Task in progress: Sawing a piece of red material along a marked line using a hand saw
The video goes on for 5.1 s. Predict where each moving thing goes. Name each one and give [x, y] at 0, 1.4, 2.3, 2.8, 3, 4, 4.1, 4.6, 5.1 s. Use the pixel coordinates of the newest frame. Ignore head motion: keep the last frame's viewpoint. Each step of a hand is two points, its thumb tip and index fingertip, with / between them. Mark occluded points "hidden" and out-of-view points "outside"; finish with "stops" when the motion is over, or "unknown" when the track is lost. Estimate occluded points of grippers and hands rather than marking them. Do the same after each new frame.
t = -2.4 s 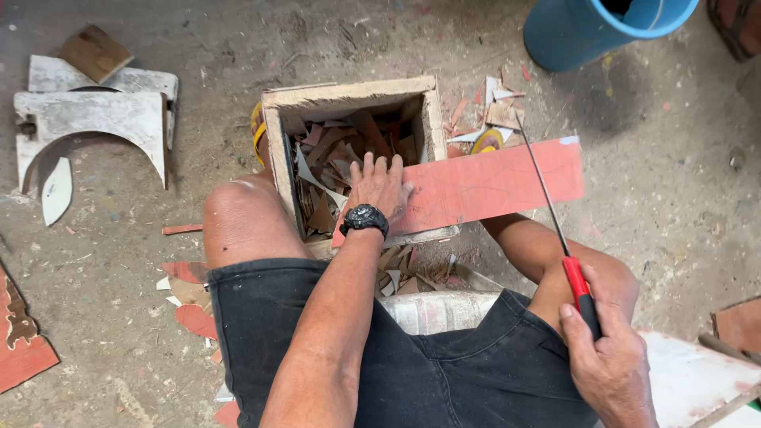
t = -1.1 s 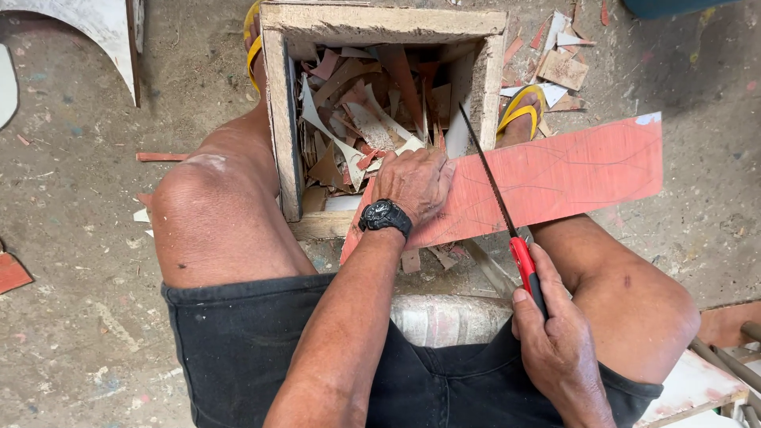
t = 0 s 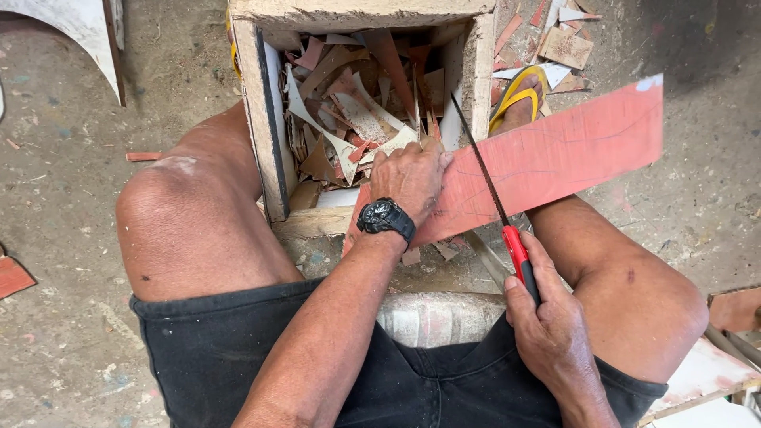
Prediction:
hand saw with red and black handle: [499, 210] [481, 225] [464, 196] [456, 173] [459, 162] [476, 160] [477, 163] [493, 205] [481, 179]
long red plywood board: [514, 169] [502, 182] [503, 183] [501, 183] [507, 181] [516, 180] [517, 180] [515, 183] [521, 179]
left hand: [450, 155]/[429, 158] [444, 156]/[434, 163] [446, 160]/[435, 165] [448, 159]/[437, 166] [454, 160]/[442, 164] [467, 160]/[457, 162] [466, 159]/[456, 162] [454, 161]/[454, 163] [463, 156]/[453, 163]
right hand: [512, 281]/[527, 235] [493, 294]/[504, 245] [472, 257]/[480, 210] [466, 231]/[469, 189] [470, 217]/[473, 175] [490, 216]/[495, 176] [490, 223]/[494, 182] [507, 271]/[515, 223] [491, 235]/[499, 192]

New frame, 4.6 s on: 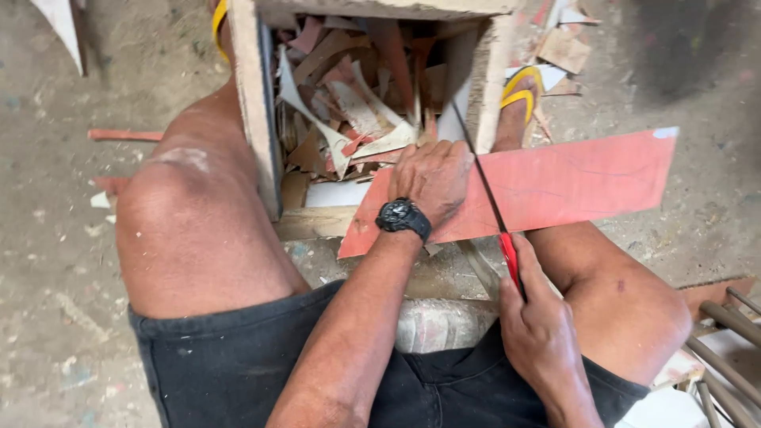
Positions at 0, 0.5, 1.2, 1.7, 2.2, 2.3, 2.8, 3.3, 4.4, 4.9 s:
hand saw with red and black handle: [496, 214] [485, 186] [509, 243] [499, 218] [485, 181] [480, 176] [471, 154] [499, 221] [488, 185] [483, 185]
right hand: [507, 282]/[516, 233] [492, 244]/[501, 200] [524, 318]/[532, 265] [507, 283]/[510, 238] [494, 246]/[506, 202] [487, 236]/[495, 193] [476, 207]/[482, 167] [504, 287]/[513, 234] [502, 245]/[507, 201] [493, 240]/[498, 199]

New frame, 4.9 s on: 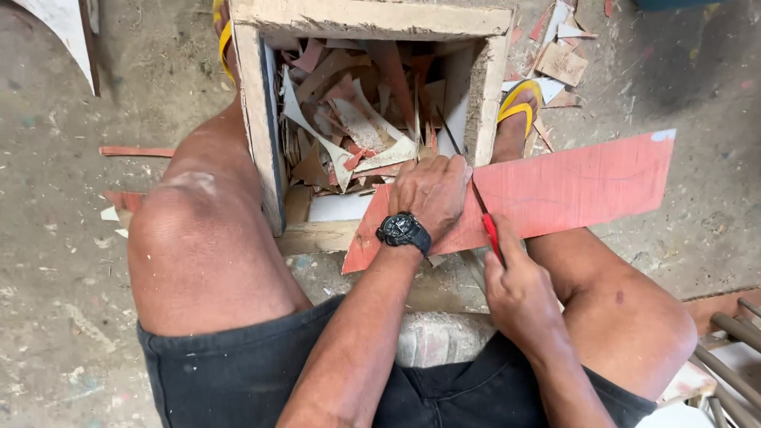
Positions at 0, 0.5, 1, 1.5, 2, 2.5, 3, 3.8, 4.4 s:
hand saw with red and black handle: [480, 201] [480, 200] [480, 199] [506, 252] [477, 192] [478, 194] [493, 225] [475, 194] [498, 239]
left hand: [451, 180]/[452, 181] [458, 200]/[448, 178] [459, 203]/[443, 185] [462, 203]/[443, 188] [459, 203]/[444, 187] [456, 187]/[444, 186] [454, 181]/[440, 187] [454, 189]/[443, 173] [455, 203]/[445, 186]
right hand: [491, 255]/[496, 215] [491, 257]/[494, 214] [491, 254]/[499, 213] [525, 323]/[532, 276] [489, 251]/[495, 208] [490, 249]/[497, 207] [509, 291]/[518, 247] [485, 247]/[492, 207] [516, 310]/[524, 262]

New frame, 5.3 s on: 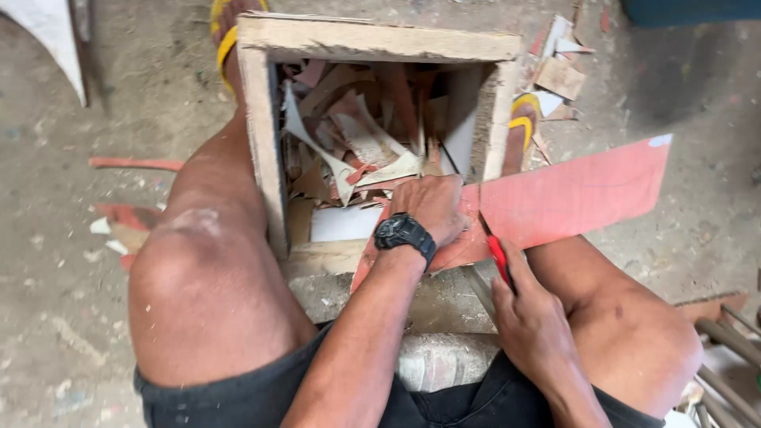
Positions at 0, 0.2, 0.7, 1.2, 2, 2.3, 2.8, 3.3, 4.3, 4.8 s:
hand saw with red and black handle: [485, 227] [507, 274] [486, 228] [521, 297] [482, 237] [489, 239] [485, 237] [511, 290] [483, 233] [494, 252]
left hand: [451, 214]/[450, 203] [444, 209]/[448, 202] [453, 210]/[450, 194] [451, 202]/[449, 186] [456, 212]/[460, 183] [461, 217]/[459, 184] [468, 238]/[458, 184] [465, 237]/[455, 187] [459, 217]/[458, 178] [454, 215]/[458, 183]
right hand: [498, 281]/[502, 238] [524, 343]/[528, 293] [493, 281]/[500, 242] [544, 374]/[549, 321] [490, 293]/[496, 249] [499, 295]/[504, 251] [493, 291]/[498, 248] [534, 362]/[536, 312] [490, 285]/[499, 241] [505, 311]/[511, 265]

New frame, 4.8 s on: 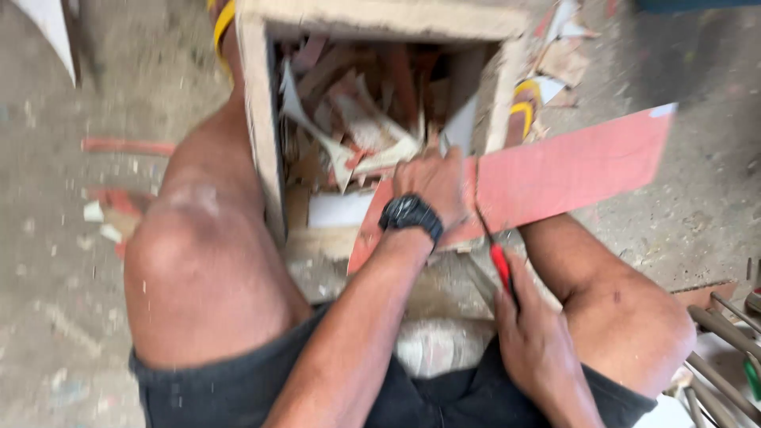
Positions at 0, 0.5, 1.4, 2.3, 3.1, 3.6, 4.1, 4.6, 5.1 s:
hand saw with red and black handle: [489, 235] [494, 243] [481, 206] [479, 224] stops
long red plywood board: [516, 188] [520, 179] [523, 178] [520, 176] [521, 173] [518, 175] [519, 176] [526, 176] [517, 179]
left hand: [448, 200]/[452, 168] [445, 188]/[452, 161] [459, 191]/[456, 161] [460, 188]/[449, 159] [453, 193]/[448, 159] [457, 204]/[446, 157] [444, 188]/[449, 155] [452, 191]/[448, 158] [457, 192]/[446, 162]
right hand: [500, 292]/[505, 248] [506, 297]/[505, 256] [482, 251]/[488, 209] [482, 272]/[492, 228] [480, 266]/[484, 222] [485, 275]/[494, 232] [487, 281]/[495, 239] [485, 265]/[489, 220] [484, 274]/[487, 231]

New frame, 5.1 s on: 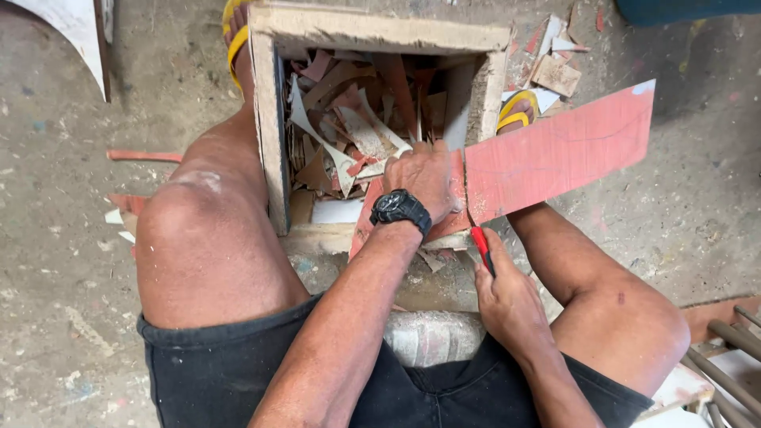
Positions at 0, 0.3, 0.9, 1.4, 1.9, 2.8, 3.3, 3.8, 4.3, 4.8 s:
hand saw with red and black handle: [473, 224] [493, 265] [475, 231] [468, 221] [483, 228] [520, 197] [605, 240] [596, 215] [414, 183] [586, 247]
long red plywood board: [508, 174] [507, 172] [526, 161] [550, 157] [532, 188] [505, 184] [597, 219] [606, 210] [423, 97] [346, 117]
short red plywood piece: hidden hidden hidden [423, 226] [445, 218] [514, 306] [520, 322] [374, 244] [297, 239] [421, 252]
left hand: [451, 189]/[441, 162] [447, 190]/[436, 161] [444, 195]/[434, 166] [434, 203]/[416, 178] [445, 208]/[439, 189] [504, 317]/[508, 327] [512, 321]/[499, 325] [336, 221]/[314, 209] [238, 231]/[230, 224] [392, 214]/[376, 209]
right hand: [480, 267]/[483, 226] [505, 327]/[509, 278] [480, 271]/[481, 229] [473, 269]/[478, 221] [476, 274]/[482, 226] [498, 221]/[509, 202] [562, 242]/[584, 239] [545, 273]/[591, 237] [419, 244]/[421, 182] [551, 305]/[583, 260]

